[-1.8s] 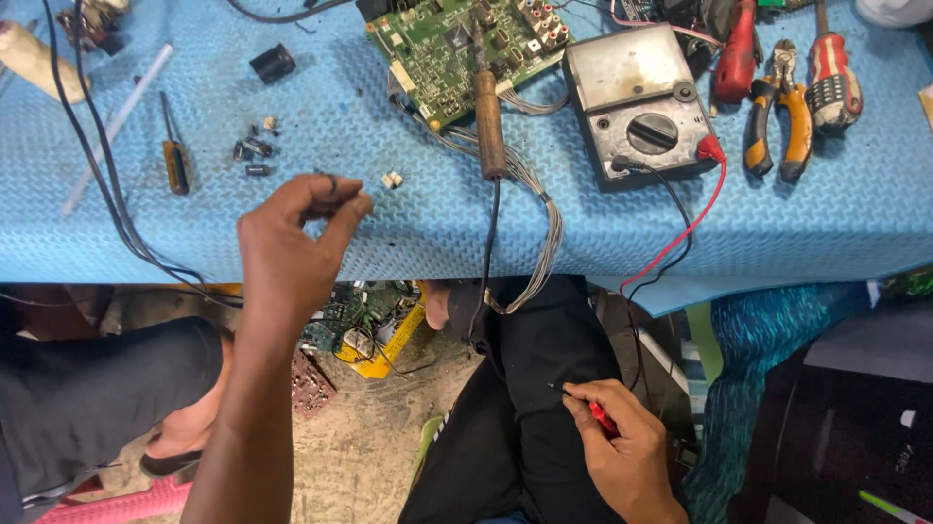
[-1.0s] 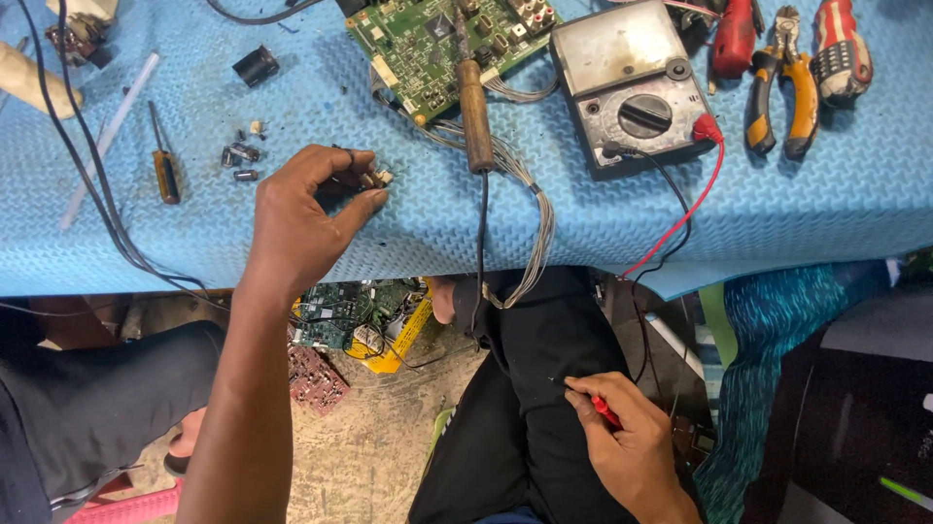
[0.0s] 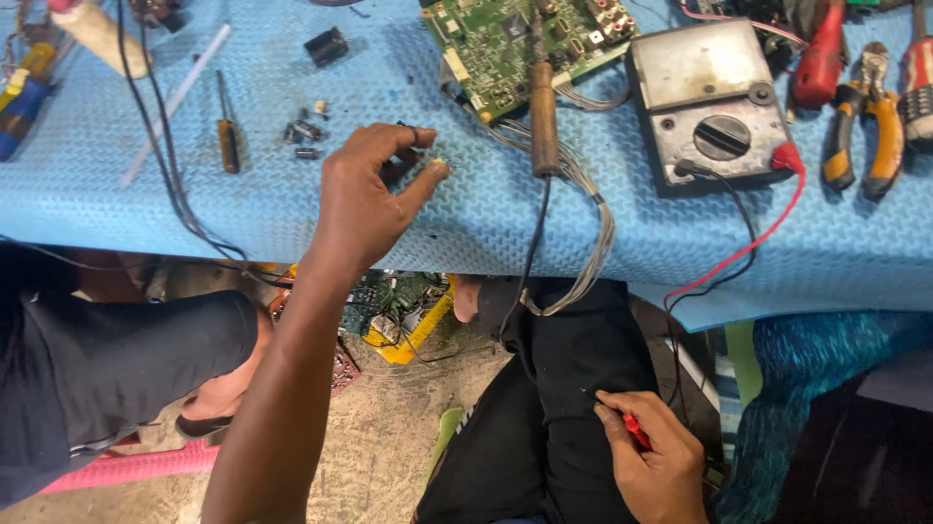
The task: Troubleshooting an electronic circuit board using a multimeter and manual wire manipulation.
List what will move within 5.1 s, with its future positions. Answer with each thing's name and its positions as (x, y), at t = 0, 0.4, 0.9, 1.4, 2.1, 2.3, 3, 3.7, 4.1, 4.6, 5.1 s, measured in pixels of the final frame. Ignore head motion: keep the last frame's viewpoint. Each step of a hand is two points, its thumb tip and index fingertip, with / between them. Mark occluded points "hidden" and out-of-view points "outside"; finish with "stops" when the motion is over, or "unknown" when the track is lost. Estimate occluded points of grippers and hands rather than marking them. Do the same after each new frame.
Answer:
red multimeter probe: (636, 429) (636, 430) (637, 431) (637, 433) (694, 495) (698, 496) (676, 475) (672, 476) (668, 480) (666, 476) (637, 466)
black multimeter probe: (595, 394) (595, 395) (595, 396) (596, 398) hidden hidden (618, 427) (617, 436) (615, 437) hidden hidden
small beige and black component: (321, 108) (321, 108) (321, 110) (293, 64) (586, 405) (593, 418) (605, 424) (606, 437) (607, 436) (593, 440) (597, 441)
left hand: (440, 166)/(429, 139) (302, 103)/(311, 78) (322, 107)/(325, 89) (291, 64)/(290, 61) (576, 411)/(569, 389) (582, 429)/(568, 397) (595, 429)/(593, 420) (599, 444)/(605, 427) (600, 437)/(603, 431) (592, 431)/(591, 427) (592, 429)/(593, 424)
right hand: (601, 413)/(599, 396) (601, 413)/(599, 395) (602, 415)/(601, 398) (602, 416)/(600, 399) (632, 453)/(638, 453) (638, 455)/(640, 450) (621, 443)/(626, 432) (619, 444)/(623, 435) (616, 446)/(620, 436) (669, 480)/(630, 429) (624, 464)/(614, 437)

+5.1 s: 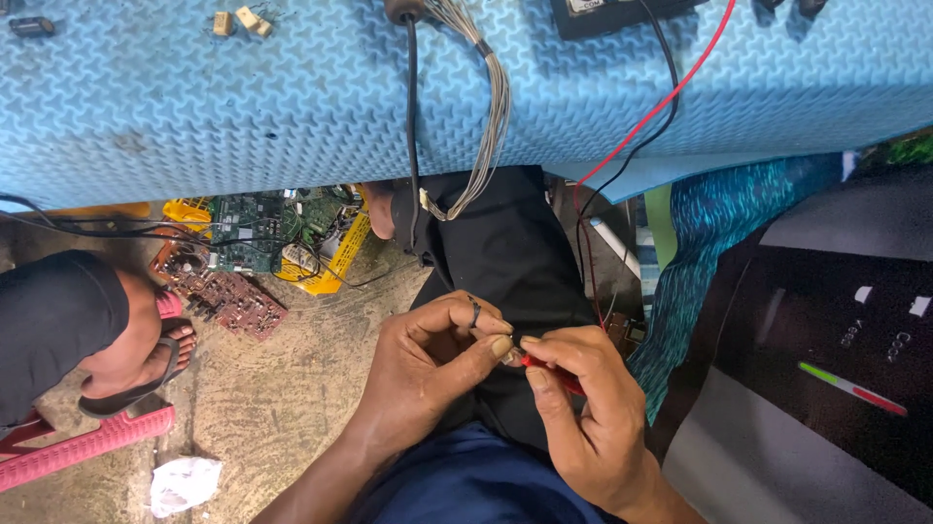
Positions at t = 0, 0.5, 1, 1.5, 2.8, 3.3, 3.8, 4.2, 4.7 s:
red multimeter probe: (554, 373) (543, 377) (543, 369) (539, 347) (535, 304) (537, 307) (533, 308) (535, 303) (543, 303)
black multimeter probe: hidden hidden hidden (509, 333) (491, 275) (495, 278) (489, 278) (492, 274) (498, 272)
small beige and black component: (512, 354) (510, 355) (507, 349) (494, 330) (222, 19) stops
left hand: (505, 343)/(505, 337) (505, 348)/(504, 346) (503, 339)/(505, 331) (491, 332)/(485, 332) outside unknown
right hand: (541, 373)/(528, 347) (531, 372)/(515, 355) (525, 359)/(510, 347) (516, 339)/(505, 322) (501, 291)/(497, 279) (499, 294)/(498, 280) (500, 297)/(495, 279) (504, 298)/(500, 278) (511, 298)/(506, 277)

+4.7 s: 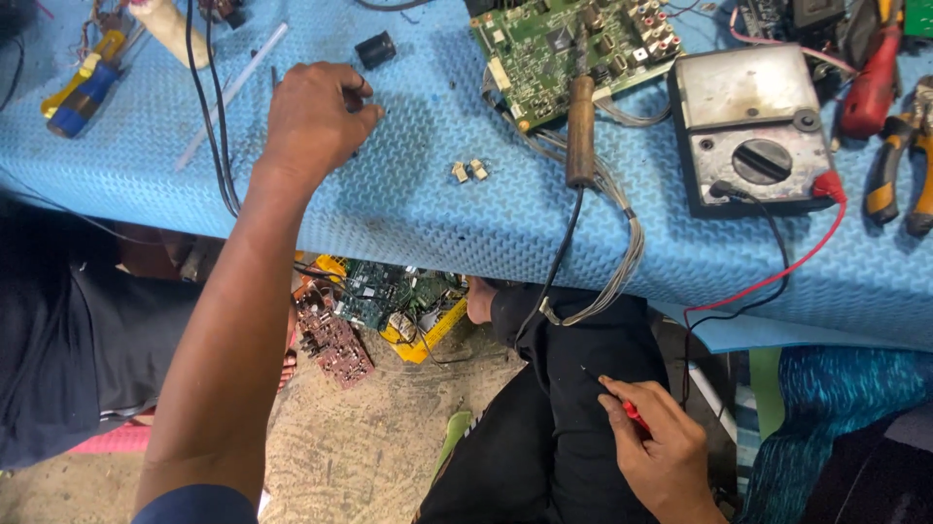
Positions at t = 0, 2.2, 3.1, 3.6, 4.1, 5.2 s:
red multimeter probe: (636, 416) (636, 412) (630, 417) (646, 453) (627, 496) (656, 494)
black multimeter probe: (598, 377) (598, 374) (594, 380) (611, 417) hidden (654, 471)
right hand: (605, 404)/(604, 383) (604, 396)/(604, 380) (597, 399)/(599, 386) (616, 433)/(616, 423) (568, 464)/(585, 440) (606, 471)/(591, 471)

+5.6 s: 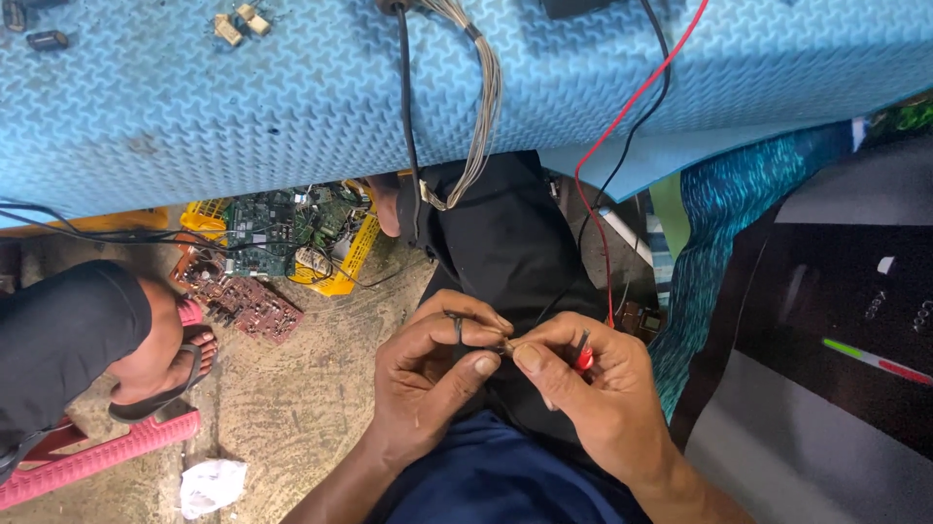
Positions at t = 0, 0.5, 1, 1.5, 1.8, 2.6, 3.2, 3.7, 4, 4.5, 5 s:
red multimeter probe: (583, 358) (583, 365) (582, 383) (555, 406) (543, 426) (556, 417) (582, 380) (584, 365) (577, 365) (583, 351) (581, 351)
black multimeter probe: (579, 344) (583, 352) hidden hidden hidden hidden (569, 372) (577, 338) (567, 335) (580, 334) (533, 340)
tiny electronic component: (504, 348) (504, 349) (500, 347) (498, 340) (502, 340) (501, 348) (499, 360) (508, 363) (511, 375) (500, 342) (517, 345)
left hand: (493, 357)/(497, 339) (488, 346)/(496, 343) (484, 343)/(488, 342) (483, 339)/(485, 337) (490, 336)/(498, 343) (485, 343)/(492, 345) (494, 369)/(510, 342) (495, 371)/(510, 353) (503, 382)/(507, 365) (493, 347)/(491, 340) (512, 361)/(510, 337)
right hand: (525, 353)/(515, 367) (528, 358)/(510, 355) (510, 366)/(519, 338) (506, 345)/(509, 333) (512, 355)/(513, 348) (505, 357)/(517, 347) (513, 371)/(518, 356) (522, 372)/(516, 365) (520, 376)/(511, 378) (552, 355)/(534, 325) (546, 352)/(542, 342)

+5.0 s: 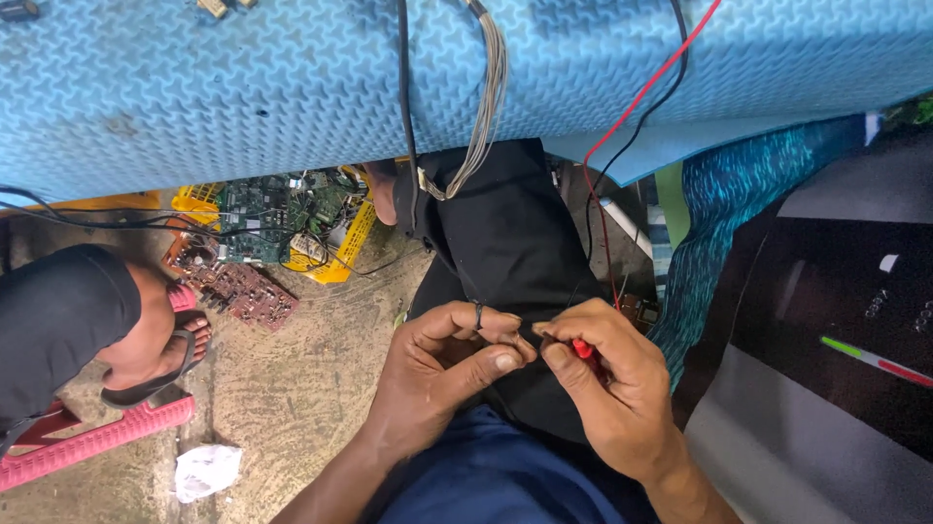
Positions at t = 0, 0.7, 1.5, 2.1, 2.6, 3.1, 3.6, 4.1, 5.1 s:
red multimeter probe: (585, 349) (589, 356) (587, 359) (582, 363) (578, 369) (580, 355) (558, 354) (546, 354) (566, 354)
left hand: (513, 358)/(511, 333) (517, 359)/(516, 332) (517, 358)/(514, 330) (514, 358)/(515, 333) (511, 350)/(512, 330) (512, 347)/(514, 326) (515, 349)/(516, 330) (517, 351)/(517, 331) (508, 337)/(511, 318)
right hand: (549, 349)/(544, 339) (546, 350)/(548, 338) (543, 348)/(544, 336) (539, 353)/(542, 342) (539, 360)/(539, 331) (577, 361)/(551, 324) (550, 359)/(555, 343) (542, 360)/(544, 340) (545, 347)/(546, 327)

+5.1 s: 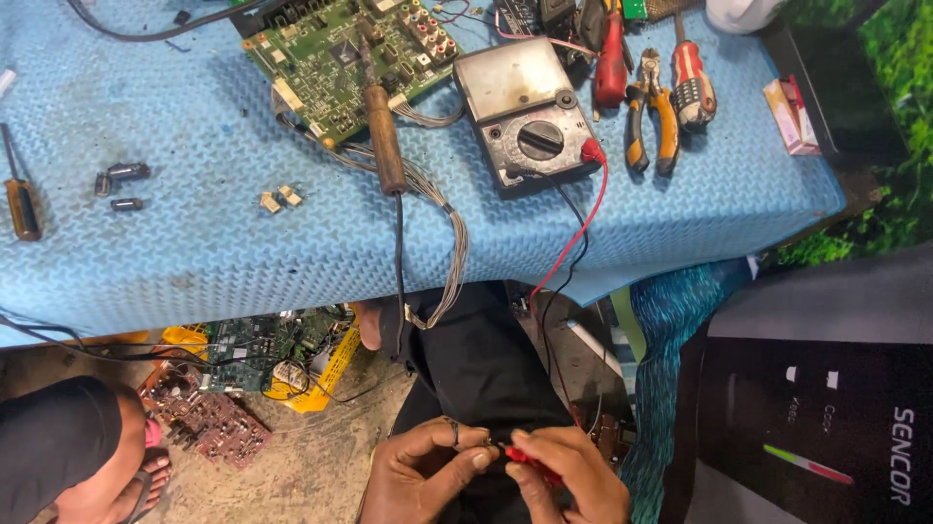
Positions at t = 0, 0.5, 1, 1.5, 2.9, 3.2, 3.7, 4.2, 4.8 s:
red multimeter probe: (531, 463) (550, 482) (594, 380) (547, 396) (546, 403) (550, 404) (551, 408) (549, 407) (571, 392)
black multimeter probe: (504, 435) (514, 387) (528, 321) (505, 324) (510, 333) (513, 335) (510, 336) (510, 336) (516, 325)
tiny electronic component: (493, 444) (484, 415) (515, 308) (496, 331) (499, 341) (503, 340) (502, 342) (500, 344) (504, 349)
left hand: (483, 452)/(484, 433) (478, 431)/(469, 419) (507, 321)/(504, 307) (492, 340)/(490, 326) (498, 347)/(497, 335) (499, 348)/(498, 335) (498, 350)/(497, 337) (497, 352)/(495, 338) (502, 358)/(498, 345)
right hand: (513, 458)/(513, 439) (561, 480)/(531, 457) (576, 367)/(570, 336) (528, 381)/(520, 355) (524, 383)/(513, 356) (526, 384)/(515, 357) (524, 385)/(515, 360) (525, 386)/(514, 362) (547, 374)/(545, 347)

